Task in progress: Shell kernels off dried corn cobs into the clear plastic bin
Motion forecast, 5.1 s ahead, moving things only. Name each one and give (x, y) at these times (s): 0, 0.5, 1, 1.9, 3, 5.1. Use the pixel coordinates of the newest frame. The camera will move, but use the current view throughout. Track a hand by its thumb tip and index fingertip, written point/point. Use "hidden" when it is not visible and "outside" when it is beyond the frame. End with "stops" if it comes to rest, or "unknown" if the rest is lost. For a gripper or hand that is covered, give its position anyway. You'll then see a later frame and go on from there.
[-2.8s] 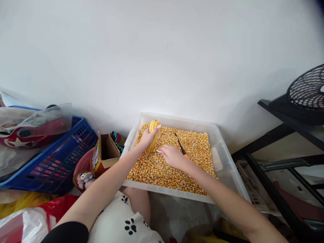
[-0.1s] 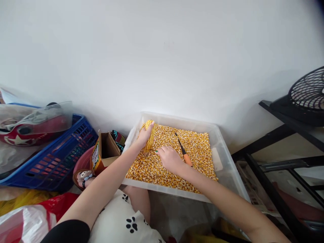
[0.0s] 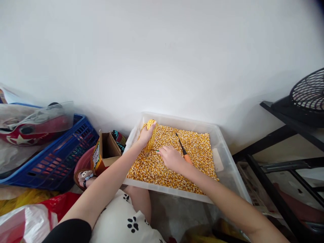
left hand: (155, 124)/(153, 128) (162, 127)/(159, 130) (160, 126)/(157, 129) (161, 126)/(158, 131) (159, 125)/(160, 129) (156, 124)/(158, 128)

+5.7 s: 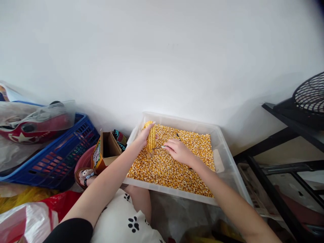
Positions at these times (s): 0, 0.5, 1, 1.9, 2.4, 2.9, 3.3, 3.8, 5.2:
dried yellow corn cob: (152, 138) (151, 139) (150, 140) (149, 145) (151, 142) (152, 140) (151, 140) (153, 142) hidden
thin metal shelling tool with green handle: (162, 147) (157, 153) (156, 155) (152, 160) (163, 156) stops
right hand: (164, 148)/(163, 148) (160, 154)/(161, 158) (158, 157)/(158, 160) (155, 163)/(155, 165) (166, 158)/(166, 159) (166, 156)/(165, 156) (165, 156)/(165, 156) (163, 159)/(163, 161) (164, 157)/(163, 159)

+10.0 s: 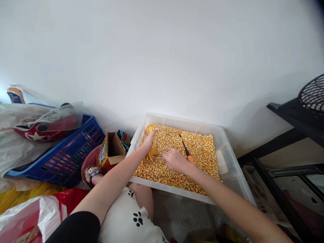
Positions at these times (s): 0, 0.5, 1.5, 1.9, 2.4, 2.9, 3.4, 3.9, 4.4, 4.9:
dried yellow corn cob: hidden (153, 145) (158, 144) (160, 143) (155, 140) (161, 142) (155, 140) (156, 141) (164, 143) (157, 141)

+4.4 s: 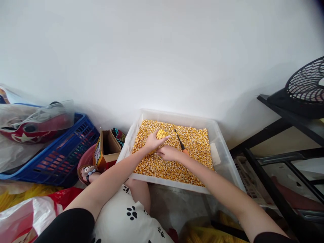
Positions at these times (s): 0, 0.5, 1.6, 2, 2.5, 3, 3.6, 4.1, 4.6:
dried yellow corn cob: (158, 139) (151, 137) stops
left hand: (167, 138)/(161, 134) (161, 129)/(156, 130) (156, 126)/(153, 127) (155, 124)/(153, 125) (155, 125)/(153, 125) (160, 129)/(157, 130) (160, 129)/(156, 129) unknown

